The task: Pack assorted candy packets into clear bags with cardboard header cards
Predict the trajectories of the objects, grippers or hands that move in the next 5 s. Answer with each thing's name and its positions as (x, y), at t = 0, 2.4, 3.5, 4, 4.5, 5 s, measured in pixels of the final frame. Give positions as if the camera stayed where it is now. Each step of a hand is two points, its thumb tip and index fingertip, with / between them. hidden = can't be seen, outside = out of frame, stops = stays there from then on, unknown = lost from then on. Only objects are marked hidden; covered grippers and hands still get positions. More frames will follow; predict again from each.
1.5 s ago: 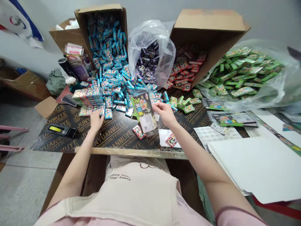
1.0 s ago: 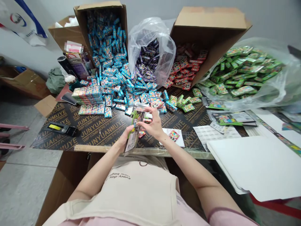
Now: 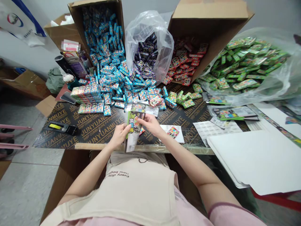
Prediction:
clear bag with printed header card: (134, 127) (142, 132) (123, 124) (134, 125) (136, 126) (138, 127)
left hand: (133, 126)/(128, 133) (139, 133)/(141, 133) (105, 121)/(103, 119) (117, 122)/(115, 121) (118, 125)/(117, 121) (120, 127)/(119, 122)

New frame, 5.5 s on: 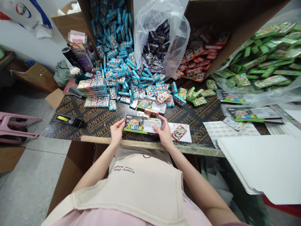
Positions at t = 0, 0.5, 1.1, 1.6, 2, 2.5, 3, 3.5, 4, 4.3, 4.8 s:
clear bag with printed header card: (142, 125) (138, 127) (135, 128) (128, 127) (114, 124) (105, 125) (106, 127) (118, 127) (124, 130) (129, 125) (126, 129)
blue candy packet: (113, 105) (113, 105) (113, 105) (113, 105) (113, 107) (124, 106) (135, 129) (142, 124) (142, 130) (142, 124) hidden
left hand: (126, 122)/(124, 119) (124, 120)/(122, 121) (122, 123)/(122, 122) (117, 124)/(113, 118) (128, 133)/(126, 119) (120, 116)/(121, 114) (129, 124)/(127, 111) (127, 134)/(133, 117) (132, 137)/(140, 120) (134, 134)/(138, 112) (135, 136)/(140, 119)
right hand: (153, 125)/(158, 116) (146, 128)/(156, 112) (133, 134)/(130, 120) (125, 131)/(125, 116) (111, 111)/(109, 102) (126, 104)/(124, 103) (136, 136)/(133, 117) (141, 130)/(143, 115) (142, 138)/(140, 121) (141, 135)/(144, 116) (160, 102)/(167, 89)

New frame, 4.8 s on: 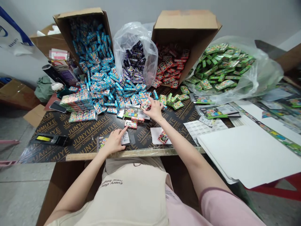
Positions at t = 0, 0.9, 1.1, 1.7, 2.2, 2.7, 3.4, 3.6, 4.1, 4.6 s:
purple candy packet: hidden hidden hidden (133, 101) (133, 126) (133, 138) (137, 133) (138, 134) (135, 136) hidden
left hand: (124, 145)/(127, 128) (120, 130)/(120, 127) (118, 129)/(118, 126) (135, 103)/(130, 98) (134, 115)/(132, 121) (137, 146)/(135, 129) (129, 138)/(127, 131) (121, 147)/(125, 129) (125, 145)/(125, 123) (126, 145)/(124, 123)
right hand: (143, 110)/(148, 97) (139, 86)/(138, 74) (136, 81)/(135, 73) (134, 108)/(134, 95) (132, 135)/(131, 113) (133, 149)/(127, 127) (137, 137)/(135, 121) (137, 138)/(138, 123) (133, 148)/(132, 126) (140, 123)/(140, 118)

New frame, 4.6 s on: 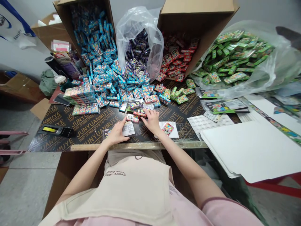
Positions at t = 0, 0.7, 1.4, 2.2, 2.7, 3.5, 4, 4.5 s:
clear bag with printed header card: (120, 131) (115, 134) (115, 134) (125, 131) (124, 132) (122, 134) (122, 132) (127, 125)
red candy packet: (140, 114) (134, 127) (132, 125) (140, 130) hidden hidden hidden hidden
blue candy packet: (164, 99) (164, 99) (164, 99) (164, 99) (165, 98) (141, 132) (143, 126) (140, 119)
left hand: (127, 138)/(126, 116) (133, 124)/(131, 127) (135, 127)/(131, 123) (128, 139)/(127, 118) (130, 139)/(130, 119) (144, 139)/(141, 139) (133, 137)/(132, 123) (131, 133)/(128, 115)
right hand: (142, 116)/(142, 112) (135, 135)/(134, 118) (133, 135)/(132, 117) (139, 140)/(139, 118) (160, 103)/(166, 97) (141, 123)/(138, 124) (144, 131)/(144, 118) (142, 126)/(146, 109)

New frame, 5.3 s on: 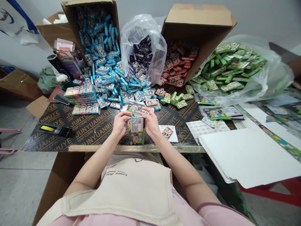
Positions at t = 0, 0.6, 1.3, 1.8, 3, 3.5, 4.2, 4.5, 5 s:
clear bag with printed header card: (136, 128) (139, 130) (141, 130) (141, 130) (122, 132) (115, 130) (139, 131) stops
left hand: (130, 116)/(130, 115) (137, 118)/(135, 119) (137, 121)/(143, 121) (137, 120)/(138, 123) (119, 129)/(118, 121) (130, 134)/(130, 129) (136, 121)/(135, 119) (136, 121)/(134, 121) (133, 124)/(138, 124)
right hand: (142, 114)/(143, 109) (142, 116)/(143, 117) (161, 126)/(162, 128) (159, 117)/(161, 119) (174, 125)/(172, 123) (174, 127)/(173, 129) (146, 118)/(147, 111) (144, 120)/(146, 113) (147, 126)/(143, 123)

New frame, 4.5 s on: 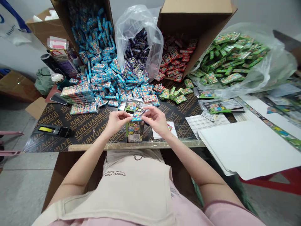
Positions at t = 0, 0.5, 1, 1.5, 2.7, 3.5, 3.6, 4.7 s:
clear bag with printed header card: (136, 106) (136, 106) (136, 106) (136, 106) (138, 106) (126, 125) (126, 126) (131, 127)
left hand: (133, 118)/(131, 118) (130, 122)/(135, 122) (132, 123)/(132, 124) (136, 128)/(132, 121) (129, 103)/(126, 108) (118, 114)/(133, 116) (123, 119)/(135, 121) (128, 120)/(124, 128)
right hand: (142, 117)/(143, 109) (144, 123)/(141, 120) (130, 121)/(136, 121) (134, 117)/(136, 111) unknown

